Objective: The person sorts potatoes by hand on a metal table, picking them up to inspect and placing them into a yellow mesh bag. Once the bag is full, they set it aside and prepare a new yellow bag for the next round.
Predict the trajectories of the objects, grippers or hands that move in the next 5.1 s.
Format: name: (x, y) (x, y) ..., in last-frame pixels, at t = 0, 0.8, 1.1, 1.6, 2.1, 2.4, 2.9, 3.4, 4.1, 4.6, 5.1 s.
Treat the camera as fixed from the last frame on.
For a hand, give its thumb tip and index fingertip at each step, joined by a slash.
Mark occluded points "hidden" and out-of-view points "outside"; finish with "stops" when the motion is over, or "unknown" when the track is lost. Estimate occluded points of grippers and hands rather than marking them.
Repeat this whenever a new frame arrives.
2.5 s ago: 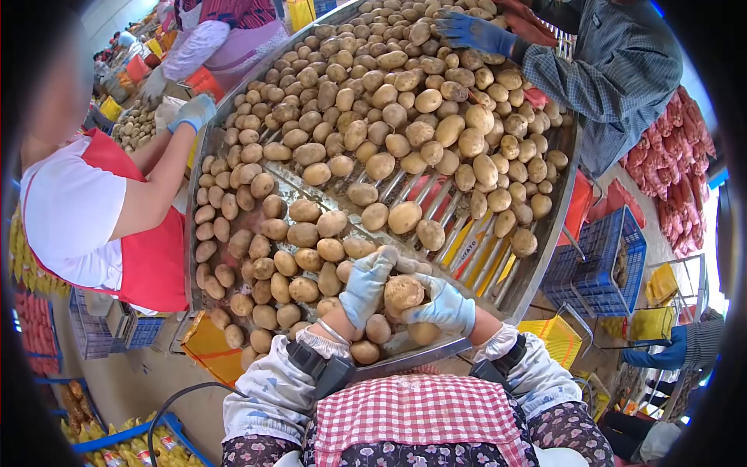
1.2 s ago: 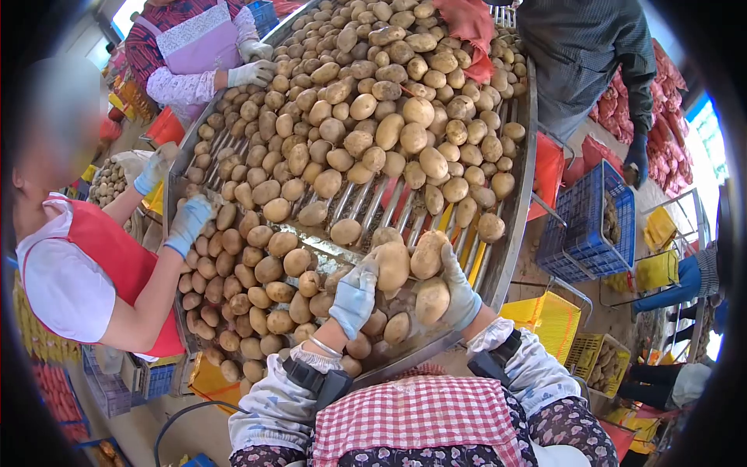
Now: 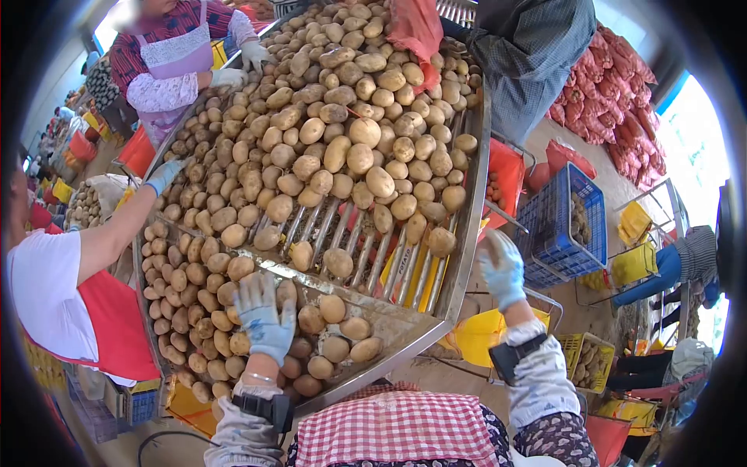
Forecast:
round tan potato: hidden hidden hidden hidden hidden (417, 247) (491, 309) (477, 309) hidden hidden hidden
large pale oblong potato: (336, 153) (336, 153) (336, 153) (336, 153) (336, 153) (336, 153) (336, 153) (382, 199) hidden hidden hidden
round scuffed potato: (441, 242) (441, 242) (441, 242) (441, 242) (441, 242) (441, 242) (441, 242) (441, 242) (441, 242) (391, 258) (385, 273)
left hand: (290, 305)/(268, 275) (269, 342)/(243, 312) (287, 322)/(265, 293) (357, 314)/(352, 277) (358, 227)/(348, 198) (422, 256)/(418, 224) (367, 205)/(359, 181) (360, 183)/(385, 187) (318, 347)/(295, 303) (292, 367)/(267, 333) (263, 355)/(234, 328)
right hand: (480, 254)/(488, 230) (434, 198)/(445, 175) (360, 212)/(381, 185) (444, 227)/(401, 226) (530, 315)/(537, 311) (495, 278)/(478, 259) (507, 283)/(489, 291) (496, 271)/(456, 268) (546, 307)/(558, 292) (375, 271)/(380, 246) (399, 264)/(363, 262)

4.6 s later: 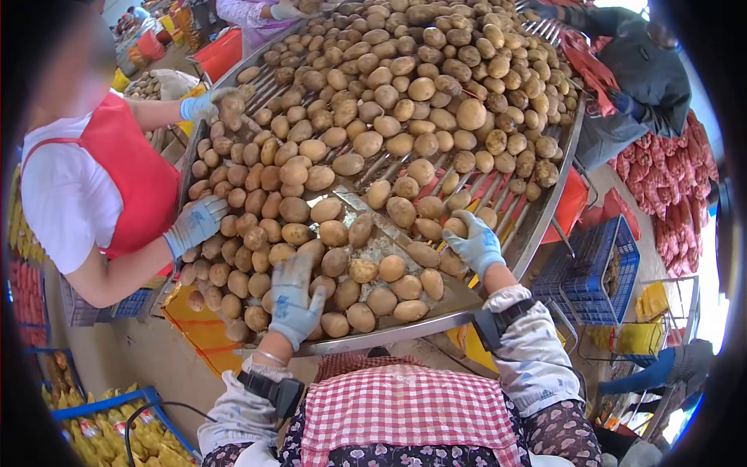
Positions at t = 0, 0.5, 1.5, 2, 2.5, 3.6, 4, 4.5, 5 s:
round golden potato: hidden hidden hidden (442, 284) (470, 276) (445, 258) (428, 266) (415, 271) (418, 263)
large muddy potato: hidden hidden hidden hidden hidden (427, 217) (405, 214) (404, 225) (410, 225)
left hand: (330, 300)/(319, 257) (301, 279)/(283, 242) (308, 303)/(301, 261) (278, 301)/(273, 275) (377, 283)/(388, 251) (432, 251)/(438, 185) (403, 199)/(409, 190) (416, 227)/(411, 202) (392, 194)/(401, 197)
right hand: (447, 233)/(457, 213) (487, 229)/(453, 215) (486, 319)/(498, 307) (443, 283)/(460, 267) (495, 264)/(466, 260) (452, 210)/(418, 214) (429, 222)/(400, 230) (421, 229)/(389, 239) (412, 234)/(402, 213)

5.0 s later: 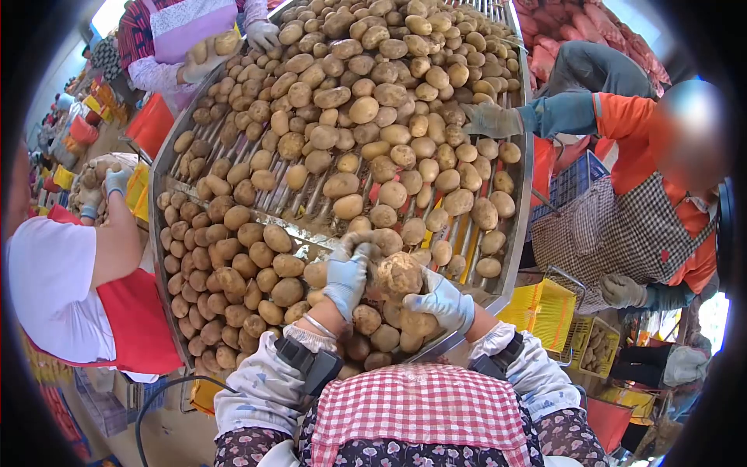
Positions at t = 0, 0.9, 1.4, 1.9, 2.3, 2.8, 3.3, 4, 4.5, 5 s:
round golden potato: (418, 321) (432, 309) (462, 277) (459, 333) (524, 306) (563, 320) (562, 306) (468, 304) (442, 313) (544, 334)
large muddy potato: (398, 277) (413, 267) (393, 264) (446, 293) (514, 271) (566, 291) hidden hidden hidden hidden
left hand: (370, 245)/(380, 243) (386, 254)/(397, 260) (366, 238)/(400, 240) (434, 271)/(444, 262) (397, 291)/(388, 252) (456, 253)/(459, 212) (402, 296)/(384, 261) (443, 332)/(439, 277) (425, 286)/(441, 281) (368, 302)/(368, 274)
right hand: (405, 299)/(387, 269) (429, 273)/(398, 273) (470, 235)/(433, 239) (443, 295)/(421, 286) (539, 258)/(505, 263) (584, 292)/(560, 288) (582, 298)/(555, 285) (486, 274)/(459, 276) (453, 277)/(425, 284) (548, 319)/(549, 309)

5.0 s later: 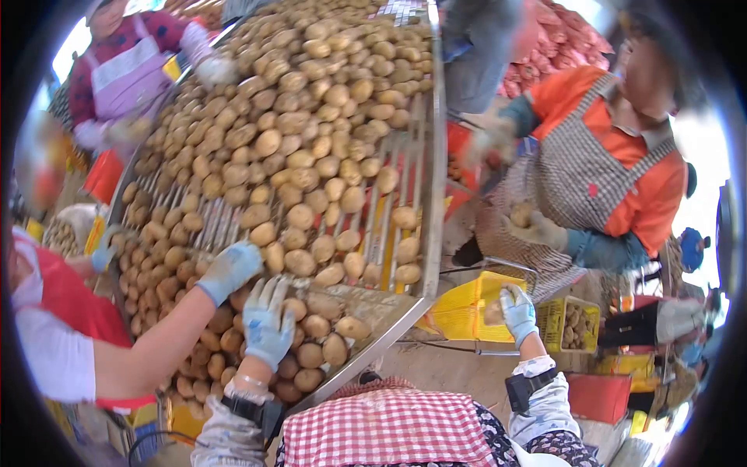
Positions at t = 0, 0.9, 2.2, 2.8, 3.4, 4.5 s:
long tan potato: hidden hidden hidden (281, 249) (239, 258) hidden
left hand: (290, 311)/(283, 283) (299, 306)/(287, 267) (262, 338)/(244, 324) (251, 265)/(256, 243) (216, 247)/(236, 236) (286, 355)/(265, 317)
right hand: (495, 297)/(494, 287) (446, 226)/(443, 218) (308, 169)/(317, 147) (281, 222)/(283, 198) (292, 160)/(282, 162) (529, 309)/(525, 307)

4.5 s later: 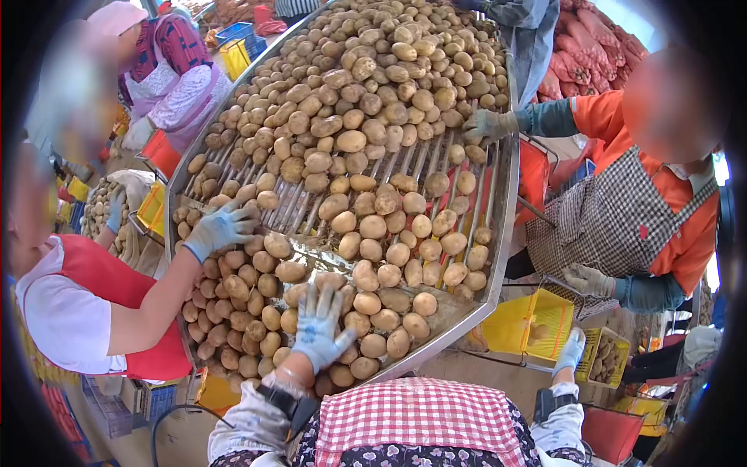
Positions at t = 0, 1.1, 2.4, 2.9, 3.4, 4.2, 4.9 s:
left hand: (352, 330)/(339, 291) (374, 308)/(357, 264) (374, 254)/(370, 243) (347, 180)/(332, 179) (360, 172)/(345, 167) (332, 160)/(327, 153) (370, 184)/(359, 170)
right hand: (572, 325)/(568, 323) (478, 238)/(467, 242) (456, 273)/(466, 261) (481, 234)/(460, 246) (484, 235)/(456, 246) (481, 235)/(441, 240) (495, 234)/(455, 234)

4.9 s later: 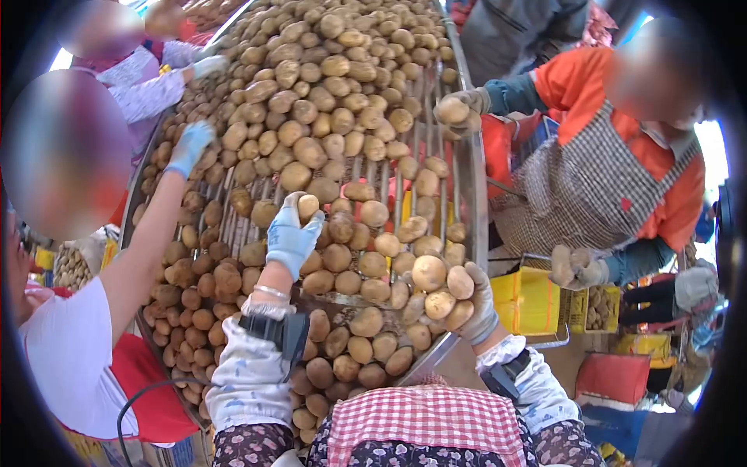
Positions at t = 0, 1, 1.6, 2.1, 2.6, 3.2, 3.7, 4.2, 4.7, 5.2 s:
handful of small potatoes: (442, 290) (417, 381) (501, 333) (531, 279) (510, 164) hidden hidden hidden hidden hidden
large knobbly potato: hidden hidden hidden hidden hidden (241, 363) (241, 363) (241, 363) (243, 358) (322, 367)
left hand: (319, 214)/(304, 199) (407, 367)/(408, 348) (471, 341)/(468, 303) (348, 360)/(323, 335) (347, 357)/(324, 330) (324, 356)/(298, 334) (298, 427)/(259, 411) (279, 432)/(255, 416) (256, 369)/(227, 348) (271, 405)/(249, 387)
right hand: (472, 260)/(426, 264) (425, 357)/(392, 367) (523, 309)/(489, 317) (556, 259)/(523, 256) (529, 170)/(511, 169) (397, 361)/(384, 326) (353, 403)/(331, 388) (328, 408)/(314, 399) (332, 404)/(320, 383) (325, 372)/(306, 347)

